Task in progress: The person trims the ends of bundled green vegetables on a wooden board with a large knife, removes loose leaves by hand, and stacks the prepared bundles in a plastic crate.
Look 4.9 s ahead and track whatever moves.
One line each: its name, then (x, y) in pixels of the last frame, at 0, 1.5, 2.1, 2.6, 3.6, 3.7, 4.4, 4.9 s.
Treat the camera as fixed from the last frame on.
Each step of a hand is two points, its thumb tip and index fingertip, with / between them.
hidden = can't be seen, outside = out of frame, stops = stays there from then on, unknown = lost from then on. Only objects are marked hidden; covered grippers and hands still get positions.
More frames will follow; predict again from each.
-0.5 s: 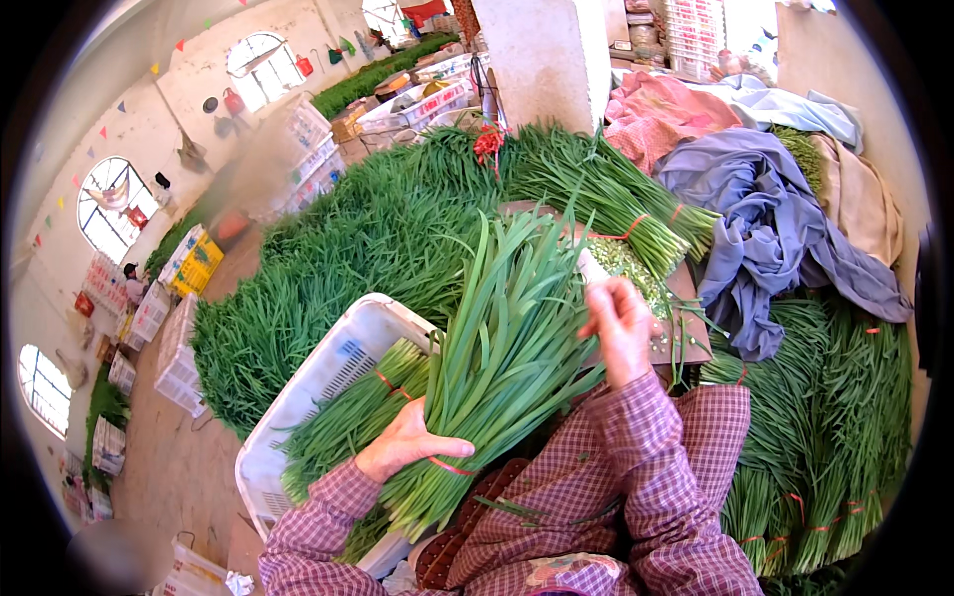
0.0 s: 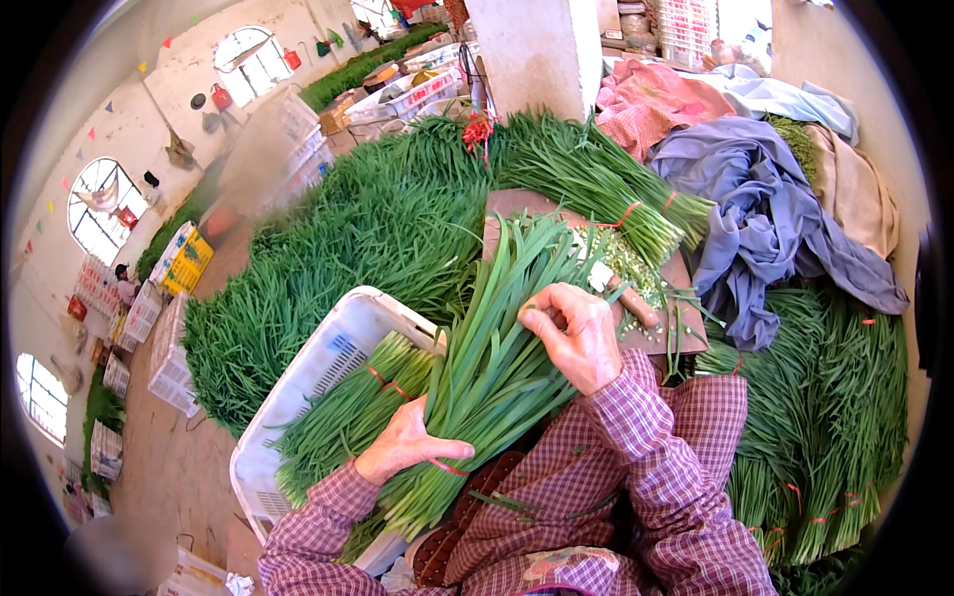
bundle of green chives tied with a red band: (480, 375) (487, 386) (488, 382) (488, 379) (484, 374) (473, 361) (410, 245) (389, 353)
right hand: (526, 317)/(536, 314) (527, 315)/(533, 310) (557, 316)/(563, 308) (633, 252)/(628, 251) (557, 254)/(569, 202) (540, 316)/(538, 212) (447, 313)/(458, 205) (424, 359)/(434, 309)

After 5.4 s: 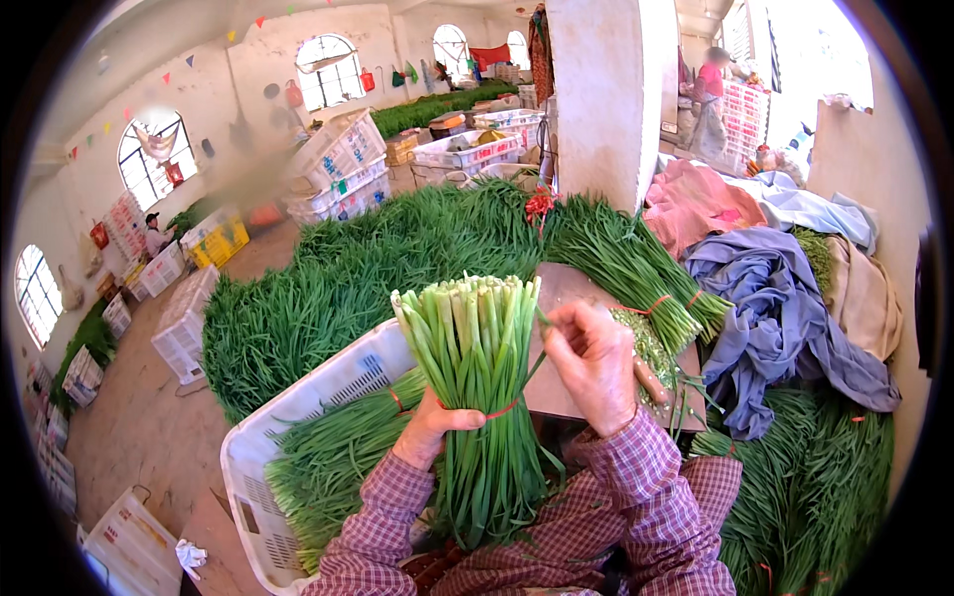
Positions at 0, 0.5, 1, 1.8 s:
bundle of green chives tied with a red band: (480, 402) (524, 413) (589, 405) (627, 447)
left hand: (481, 420)/(484, 360) (552, 429)/(516, 374) (594, 439)/(560, 371) (631, 367)/(627, 355)
right hand: (554, 329)/(557, 325) (661, 328)/(683, 287) (605, 419)/(600, 381) (685, 445)/(662, 404)

